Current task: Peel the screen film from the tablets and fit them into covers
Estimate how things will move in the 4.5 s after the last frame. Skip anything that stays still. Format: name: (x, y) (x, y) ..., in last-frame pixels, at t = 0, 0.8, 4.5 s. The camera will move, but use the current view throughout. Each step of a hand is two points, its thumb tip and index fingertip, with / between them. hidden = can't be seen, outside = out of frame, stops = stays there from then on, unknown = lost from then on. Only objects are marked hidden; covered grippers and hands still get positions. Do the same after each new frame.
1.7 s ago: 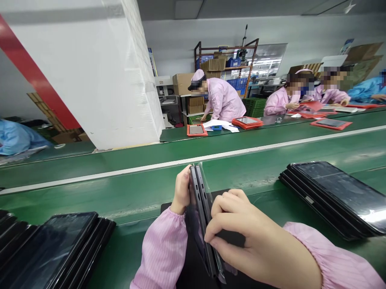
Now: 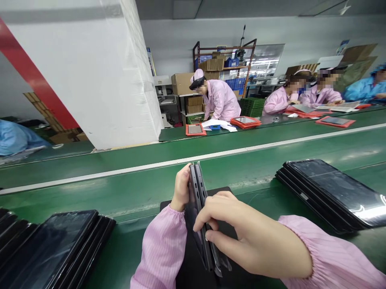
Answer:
gray tablet with protective film: (202, 219) (199, 205) (220, 217)
left hand: (185, 169)/(194, 179) (180, 169)/(185, 169) (201, 179)/(202, 177)
right hand: (212, 228)/(198, 235) (219, 229)/(207, 219) (277, 240)/(273, 220)

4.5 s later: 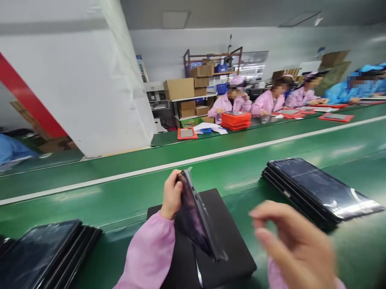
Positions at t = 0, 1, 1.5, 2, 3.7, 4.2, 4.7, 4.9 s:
gray tablet with protective film: (198, 217) (184, 232) (185, 242) (173, 243) hidden hidden (183, 238) (209, 220)
left hand: (179, 181)/(184, 179) (173, 184)/(180, 185) (168, 203)/(179, 196) (143, 230)/(156, 223) unknown
right hand: (243, 235)/(241, 216) (194, 218)/(195, 228) (189, 225)/(200, 259) (183, 214)/(182, 211) unknown

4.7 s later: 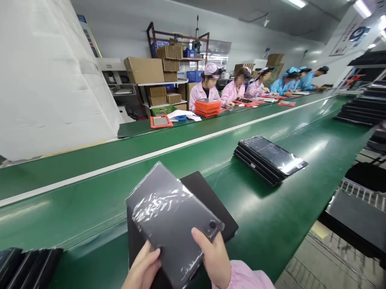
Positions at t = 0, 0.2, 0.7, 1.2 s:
gray tablet with protective film: (173, 222) (198, 199) (203, 202) (199, 211)
right hand: (192, 227)/(191, 217) (213, 225)/(205, 213) (216, 225)/(199, 223) (214, 224)/(205, 208)

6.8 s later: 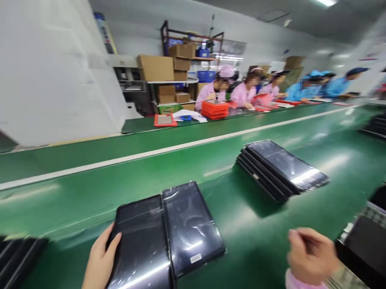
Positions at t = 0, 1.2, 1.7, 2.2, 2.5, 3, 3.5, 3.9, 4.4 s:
black-screened tablet with protective film: (142, 245) (141, 245) (139, 246) (136, 256) (134, 260) (130, 257) (126, 259) (135, 261) (126, 257)
left hand: (115, 230)/(118, 222) outside/(108, 257) outside outside/(124, 273) outside outside outside outside/(117, 282) outside/(101, 276)

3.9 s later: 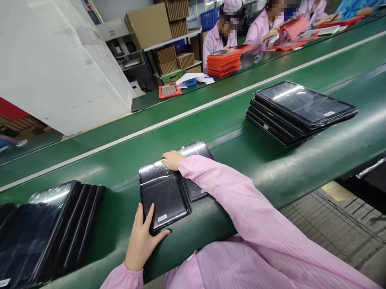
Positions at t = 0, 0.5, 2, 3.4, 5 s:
black-screened tablet with protective film: (164, 195) (157, 191) (165, 190) (168, 195) (168, 195)
left hand: (164, 224)/(155, 204) (150, 216)/(143, 198) (162, 220)/(140, 201) (142, 227)/(140, 238) unknown
right hand: (161, 163)/(162, 159) (158, 159)/(159, 154) (160, 165)/(162, 159) (177, 148)/(173, 150) (183, 187)/(186, 182)

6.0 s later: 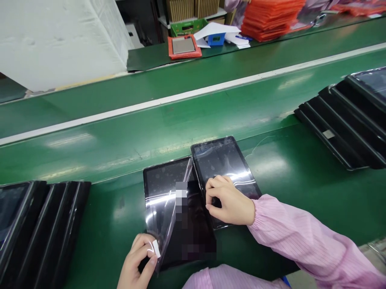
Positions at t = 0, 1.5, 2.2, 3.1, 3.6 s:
black-screened tablet with protective film: (179, 212) (179, 212) (167, 229) (161, 240) (177, 256)
left hand: (154, 251)/(150, 266) (161, 215)/(150, 202) (122, 244)/(124, 206) (112, 259)/(122, 220) (136, 256)/(140, 226)
right hand: (209, 204)/(211, 208) (203, 195)/(201, 189) outside/(196, 282) outside (223, 281)/(256, 275)

